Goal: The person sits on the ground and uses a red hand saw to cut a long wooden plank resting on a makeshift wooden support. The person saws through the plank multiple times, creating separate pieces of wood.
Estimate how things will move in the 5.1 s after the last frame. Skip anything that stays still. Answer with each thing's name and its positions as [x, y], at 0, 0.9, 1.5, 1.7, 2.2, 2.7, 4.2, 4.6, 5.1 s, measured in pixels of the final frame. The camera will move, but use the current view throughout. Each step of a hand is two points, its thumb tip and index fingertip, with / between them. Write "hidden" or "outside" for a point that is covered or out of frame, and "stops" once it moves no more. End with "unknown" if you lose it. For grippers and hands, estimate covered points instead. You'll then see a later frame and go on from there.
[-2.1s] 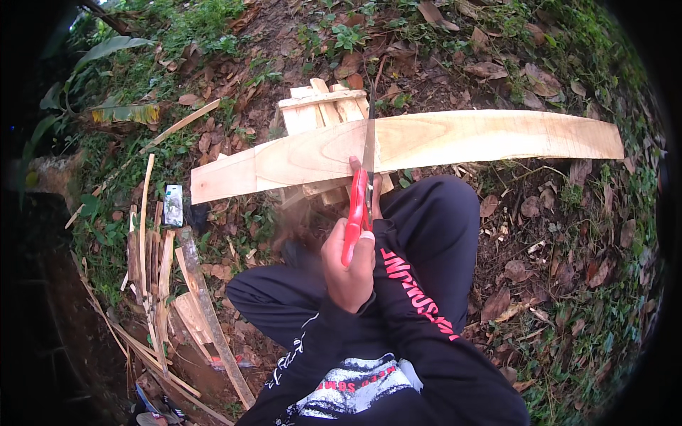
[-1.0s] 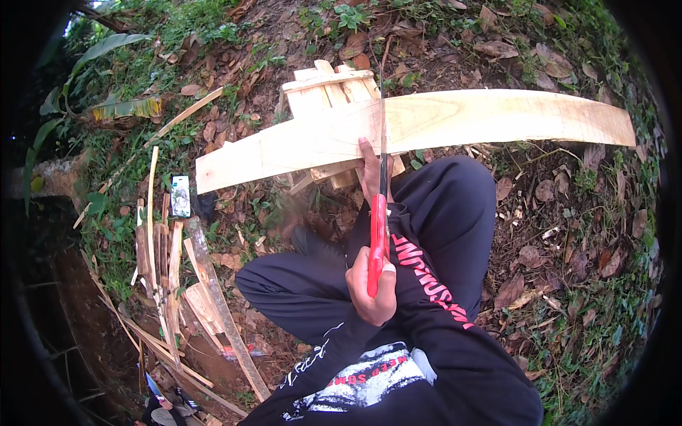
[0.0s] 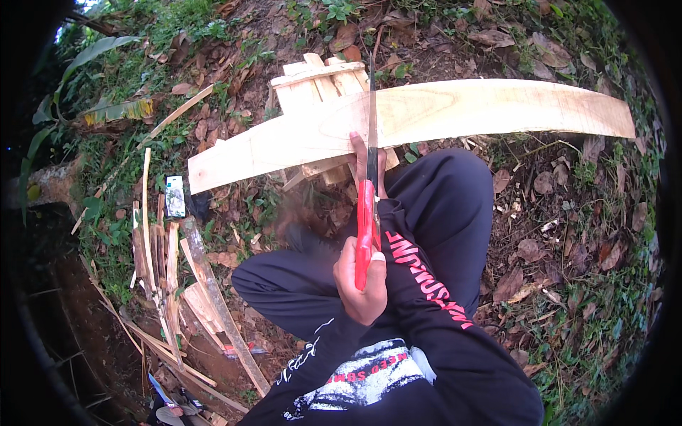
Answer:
red-handled hand saw: [369, 186] [360, 175] [366, 143] [368, 169] [352, 82] [150, 235] [205, 247] [306, 177] [338, 149]
left hand: [377, 253]/[376, 257] [365, 240]/[366, 243] [377, 190]/[379, 194] [378, 226]/[378, 228] [345, 126]/[350, 130] [186, 302]/[187, 297] [222, 291]/[227, 295] [330, 231]/[327, 243] [359, 204]/[354, 217]
right hand: [364, 141]/[359, 146] [352, 138]/[353, 149] [354, 165]/[353, 170] [353, 161]/[352, 165] [352, 144]/[350, 143] [334, 169]/[339, 177] [359, 103]/[369, 81] [388, 91]/[416, 104] [398, 81]/[426, 97]

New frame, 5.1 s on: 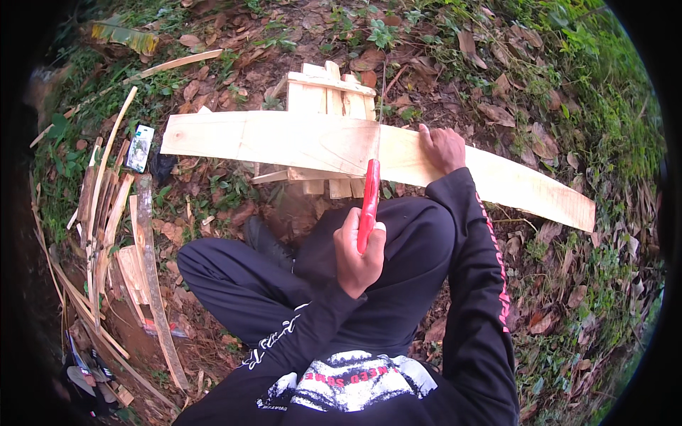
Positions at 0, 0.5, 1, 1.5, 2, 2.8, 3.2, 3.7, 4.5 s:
red-handled hand saw: [374, 170] [382, 171] [380, 177] [380, 175] [387, 175] [388, 153] [391, 161] [389, 151] [394, 143]
left hand: [378, 225]/[368, 235] [386, 222]/[375, 231] [386, 228]/[376, 235] [382, 225]/[373, 232] [389, 224]/[381, 232] [392, 197]/[387, 204] [392, 205]/[385, 214] [391, 190]/[384, 197] [398, 183]/[392, 190]
right hand: [423, 126]/[436, 148] [422, 121]/[432, 138] [409, 113]/[419, 134] [410, 113]/[418, 134] [413, 114]/[421, 134] stops

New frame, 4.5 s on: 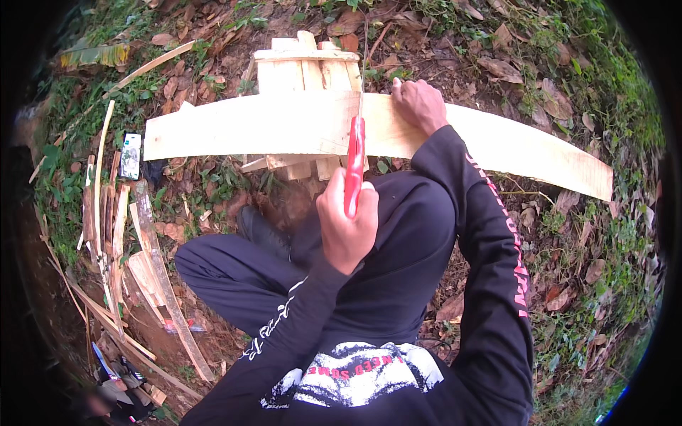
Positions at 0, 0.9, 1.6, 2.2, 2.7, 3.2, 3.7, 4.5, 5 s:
red-handled hand saw: [357, 133] [350, 90] [109, 267] [100, 286] [131, 179] [179, 93] [174, 107] [166, 122] [167, 122]
long wooden plank: [394, 128] [392, 128] [359, 120] stops
short wooden board: [288, 124] [288, 124] [269, 136] [318, 122] [438, 130] [479, 116] [414, 114] [415, 119] [416, 121]
left hand: [366, 186]/[360, 195] [358, 138]/[352, 145] [145, 320]/[149, 321] [130, 333]/[138, 336] [137, 242]/[146, 245] [175, 136]/[182, 139] [164, 155]/[172, 156] [156, 175]/[164, 173] [157, 175]/[165, 173]
right hand: [396, 79]/[407, 99] [392, 82]/[404, 102] [278, 187]/[264, 127] [334, 194]/[302, 127] [467, 173]/[463, 121] [462, 140]/[492, 111] [441, 120]/[425, 80] [438, 130]/[418, 88] [438, 131]/[420, 90]

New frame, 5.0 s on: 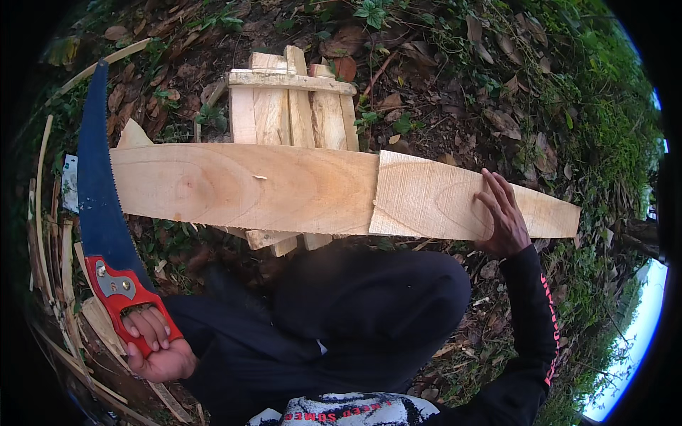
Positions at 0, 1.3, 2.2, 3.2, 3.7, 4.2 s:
red-handled hand saw: [108, 232] [94, 290] outside hidden hidden [575, 332]
short wooden board: [437, 198] [452, 208] stops
left hand: [129, 344]/[136, 332] [139, 407]/[144, 392] outside unknown
right hand: [482, 238]/[480, 196] [407, 265]/[388, 186] [528, 281]/[524, 275] [543, 289]/[538, 275] [544, 309]/[541, 293] [506, 341]/[509, 330]

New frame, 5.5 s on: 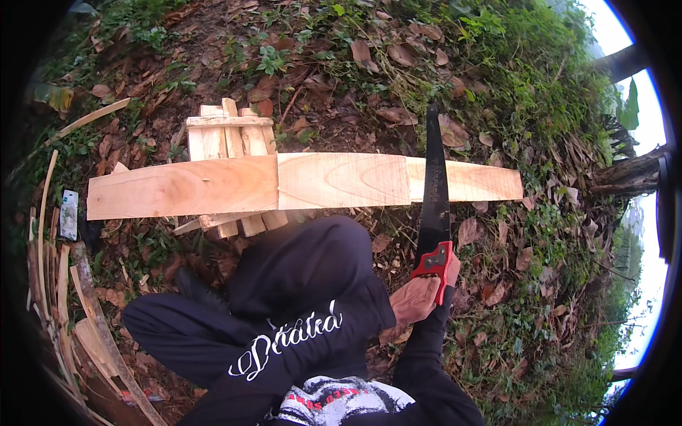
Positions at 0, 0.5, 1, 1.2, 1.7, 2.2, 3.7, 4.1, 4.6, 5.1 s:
red-handled hand saw: [435, 218] [432, 227] [420, 217] [416, 218] [466, 245] [431, 267] [441, 232] [436, 231] [441, 227] [443, 226]
left hand: [439, 302]/[438, 288] [430, 303]/[434, 289] [427, 296]/[429, 274] [427, 296]/[428, 274] [432, 332]/[443, 312] [438, 348]/[437, 327] [456, 309]/[458, 289] [453, 302]/[452, 283] [476, 295]/[463, 273] [480, 292]/[469, 278]
right hand: [441, 250]/[438, 249] [429, 258]/[426, 255] [424, 262]/[424, 257] [422, 263]/[422, 258] [426, 273]/[426, 270] [427, 264]/[427, 261] [456, 195]/[455, 196] [451, 196]/[450, 198] [447, 195]/[446, 198] [442, 198]/[441, 200]

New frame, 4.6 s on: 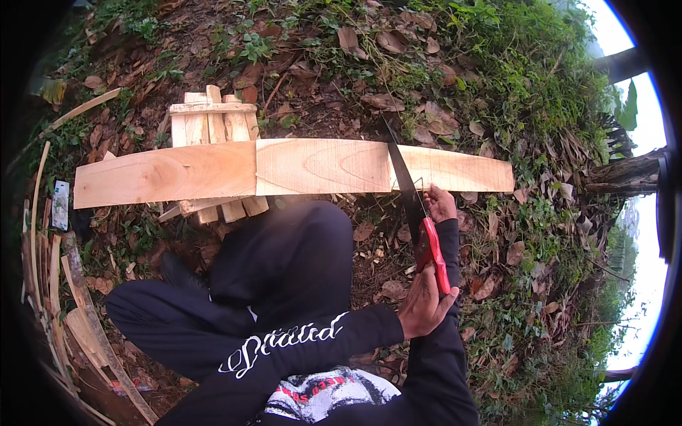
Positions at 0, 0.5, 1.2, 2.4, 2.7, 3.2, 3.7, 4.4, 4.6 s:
red-handled hand saw: [418, 213] [419, 212] [402, 222] [422, 199] [448, 196] [454, 193] [446, 199] [386, 189] [427, 191]
long wooden plank: [307, 173] [307, 173] [307, 173] [307, 173] [307, 173] [307, 173] [307, 173] [307, 173] [387, 162]
left hand: [455, 290]/[441, 265] [460, 287]/[447, 271] [441, 302]/[427, 287] [448, 261]/[436, 256] [462, 239]/[453, 240] [468, 246]/[460, 244] [456, 263]/[444, 266] [392, 279]/[378, 279] [430, 260]/[420, 263]
right hand: [433, 184]/[432, 186] [428, 187]/[426, 188] [426, 196]/[424, 197] [439, 185]/[438, 186] [446, 181]/[445, 182] [448, 179]/[447, 180] [455, 183]/[460, 188] [390, 182]/[388, 172] [442, 176]/[458, 187]

